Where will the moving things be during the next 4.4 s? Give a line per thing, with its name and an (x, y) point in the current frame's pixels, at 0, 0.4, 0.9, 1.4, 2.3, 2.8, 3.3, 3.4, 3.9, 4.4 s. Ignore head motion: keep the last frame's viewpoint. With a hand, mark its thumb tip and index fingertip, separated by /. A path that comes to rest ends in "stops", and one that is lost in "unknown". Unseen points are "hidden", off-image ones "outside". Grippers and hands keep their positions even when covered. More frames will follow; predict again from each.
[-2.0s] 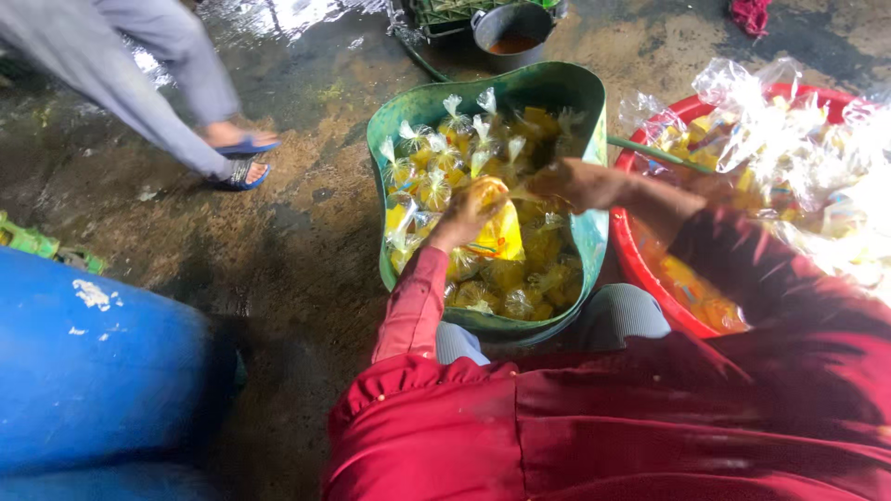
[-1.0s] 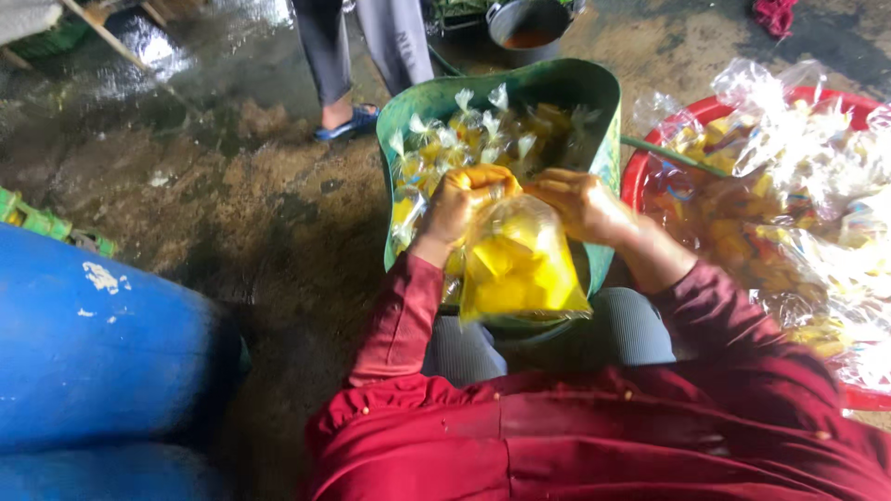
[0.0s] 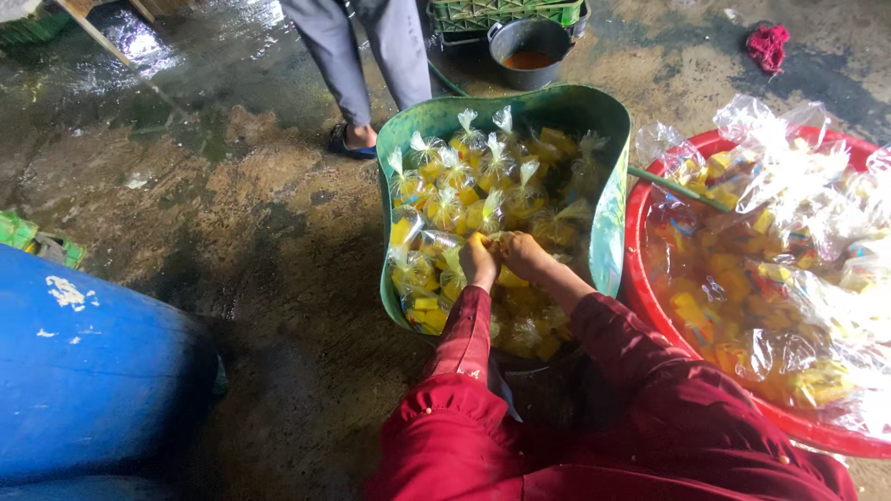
clear bag of yellow tofu: (510, 271) (511, 284) (511, 278) (512, 270) (521, 267) (524, 256) (534, 263) stops
clear bag of yellow tofu: hidden hidden hidden hidden hidden hidden hidden hidden (831, 306) (738, 315)
left hand: (498, 235)/(489, 237) (500, 245)/(496, 247) (503, 244)/(505, 231) (512, 245)/(509, 229) (514, 259)/(523, 254) (511, 259)/(508, 241) (519, 256)/(513, 241) (514, 258)/(507, 241) (491, 254)/(488, 244) (488, 255)/(487, 247)
right hand: (485, 244)/(484, 239) (487, 250)/(483, 245) (496, 240)/(490, 238) (506, 238)/(505, 238) (507, 253)/(509, 270) (521, 247)/(506, 254) (554, 247)/(556, 234) (654, 238)/(647, 230) (845, 263)/(850, 258) (809, 321)/(800, 323)

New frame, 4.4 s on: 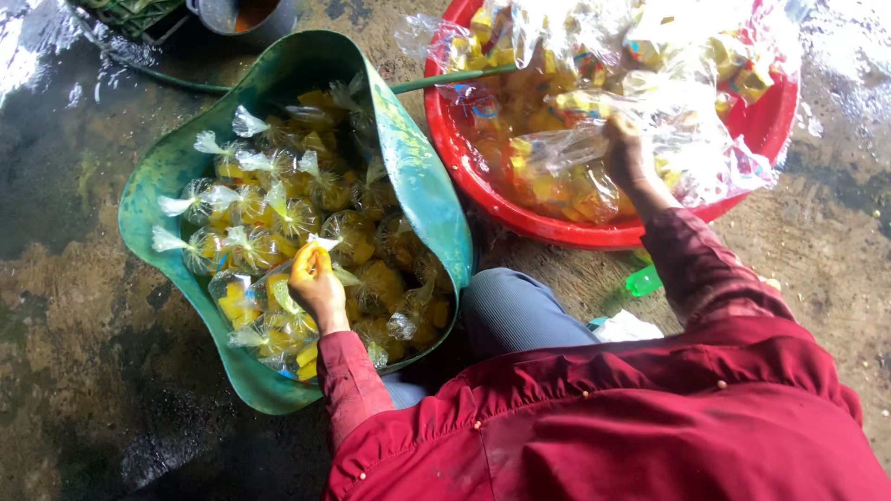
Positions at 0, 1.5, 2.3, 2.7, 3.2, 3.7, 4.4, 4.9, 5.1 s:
clear bag of yellow tofu: (560, 150) (554, 152) (547, 136) (522, 200) (507, 211) (578, 164) (584, 118) (306, 165) (307, 239)
left hand: (321, 248)/(315, 241) (327, 233)/(318, 223) (540, 142)/(554, 124) (459, 204)/(480, 171) (444, 205)/(488, 185) (546, 157)/(538, 137) (409, 158)/(406, 155) (329, 179)/(342, 160) (310, 260)/(315, 257)
right hand: (610, 120)/(604, 126) (580, 138)/(590, 121) (662, 17)/(648, 13) (668, 146)/(662, 139) (610, 198)/(617, 191) (621, 159)/(572, 146) (608, 100)/(567, 79) (334, 138)/(331, 122) (354, 229)/(350, 230)

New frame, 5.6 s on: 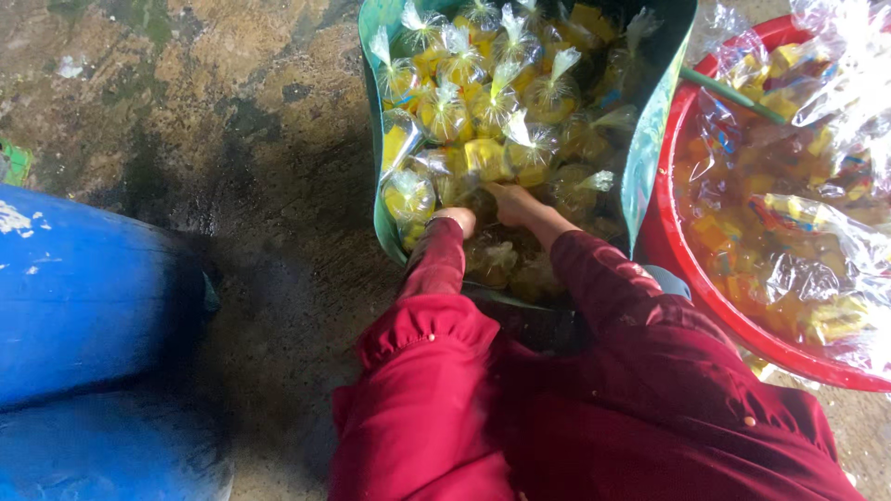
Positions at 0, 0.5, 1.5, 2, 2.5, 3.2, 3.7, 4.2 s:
clear bag of yellow tofu: (482, 203) (497, 233) (537, 191) (499, 217) (502, 226) (523, 222) stops
left hand: (474, 224)/(477, 217) (479, 237)/(478, 235) (506, 136)/(510, 131) (479, 194)/(496, 184) (489, 203)/(486, 201) (505, 172)/(515, 146) (552, 177)/(540, 154) (554, 189)/(569, 177)
right hand: (488, 210)/(466, 173) (508, 236)/(487, 207) (558, 142)/(559, 132) (516, 194)/(502, 164) (500, 201)/(490, 192) (507, 194)/(512, 155) (496, 179)/(502, 170) (572, 181)/(567, 179)

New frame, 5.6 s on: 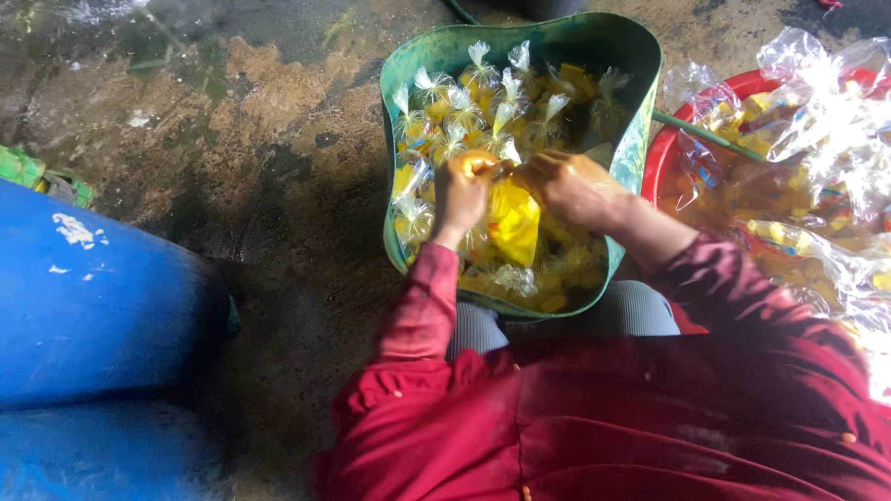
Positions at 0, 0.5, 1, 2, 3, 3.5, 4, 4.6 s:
clear bag of yellow tofu: (512, 220) (513, 240) (524, 247) (513, 231) (516, 246) (520, 239) (522, 222) (517, 224)
left hand: (487, 168)/(495, 162) (504, 184)/(501, 179) (504, 203)/(503, 200) (500, 203)/(506, 180) (512, 209)/(520, 205) (513, 210)/(503, 198) (520, 210)/(515, 191) (507, 218)/(505, 204)
right hand: (526, 191)/(516, 176) (504, 200)/(506, 188) (497, 198)/(496, 191) (508, 189)/(507, 182) (504, 202)/(510, 215) (504, 202)/(497, 200) (632, 161)/(623, 157) (834, 117)/(850, 121)

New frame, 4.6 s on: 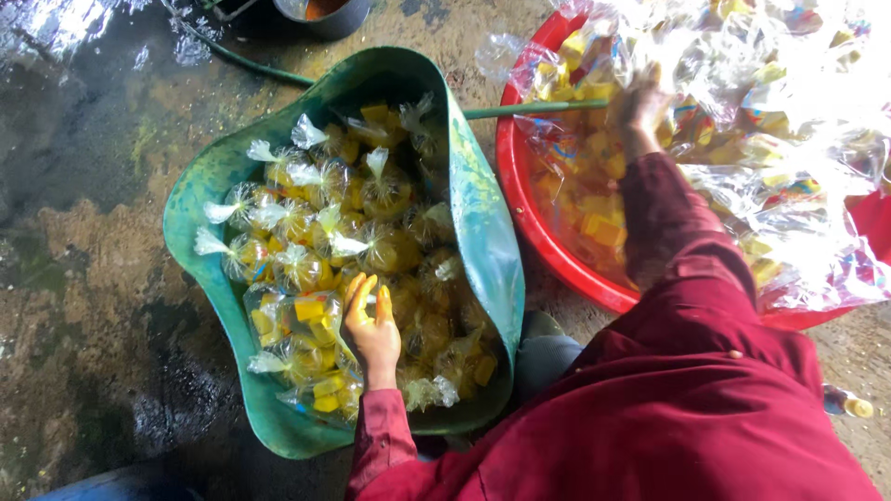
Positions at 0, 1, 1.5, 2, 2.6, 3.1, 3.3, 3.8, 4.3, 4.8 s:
clear bag of yellow tofu: (643, 67) (639, 223) (598, 246) (636, 241) (670, 235) (657, 304) (621, 289) (630, 297) (682, 298) (728, 299)
left hand: (382, 291)/(373, 279) (397, 272)/(391, 263) (407, 276)/(402, 268) (388, 273)/(383, 263) (669, 261)/(689, 261) (620, 267)/(664, 254) (599, 272)/(637, 254) (593, 275)/(614, 248) (643, 279)/(641, 250) (612, 271)/(583, 250)
right hand: (632, 33)/(649, 28) (639, 227)/(630, 180) (567, 258)/(573, 223) (660, 261)/(665, 197) (688, 156)/(681, 156) outside (858, 327)/(847, 319) (729, 320)/(733, 301) (737, 294)/(693, 270) (803, 297)/(769, 271)

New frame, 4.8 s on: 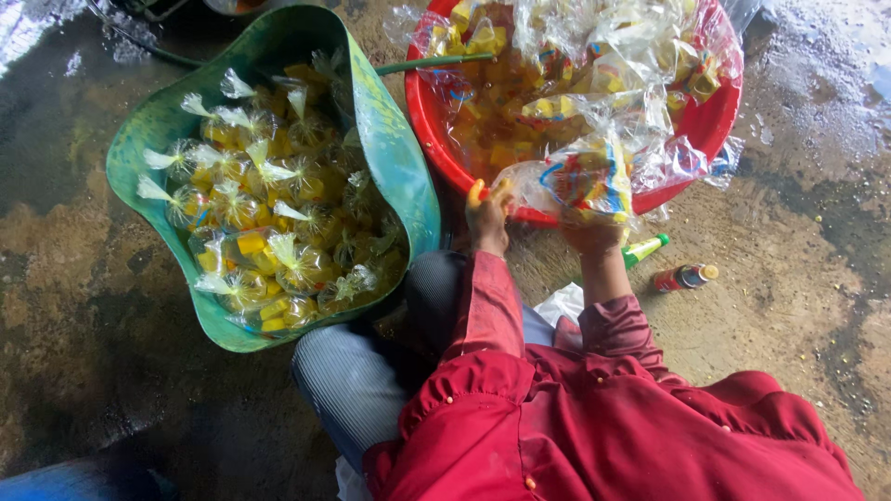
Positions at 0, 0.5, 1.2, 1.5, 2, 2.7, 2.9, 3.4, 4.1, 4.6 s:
clear bag of yellow tofu: (581, 182) (592, 178) (467, 171) (454, 175) (476, 138) (472, 149) (481, 158) (524, 169) (506, 139) (455, 176)
left hand: (498, 177)/(478, 169) (491, 169)/(484, 154) (426, 174)/(437, 147) (411, 176)/(425, 147) (443, 135)/(448, 113) (432, 148)/(446, 153) (433, 153)/(443, 156) (526, 196)/(532, 200) (505, 154)/(521, 144) (413, 179)/(429, 156)
right hand: (625, 168)/(600, 151) (647, 155)/(600, 155) (569, 175)/(543, 189) (567, 163)/(552, 171) (570, 100)/(560, 107) (476, 155)/(482, 144) (500, 139)/(501, 133) (557, 134)/(563, 137) (595, 48)/(577, 62) (582, 167)/(574, 176)

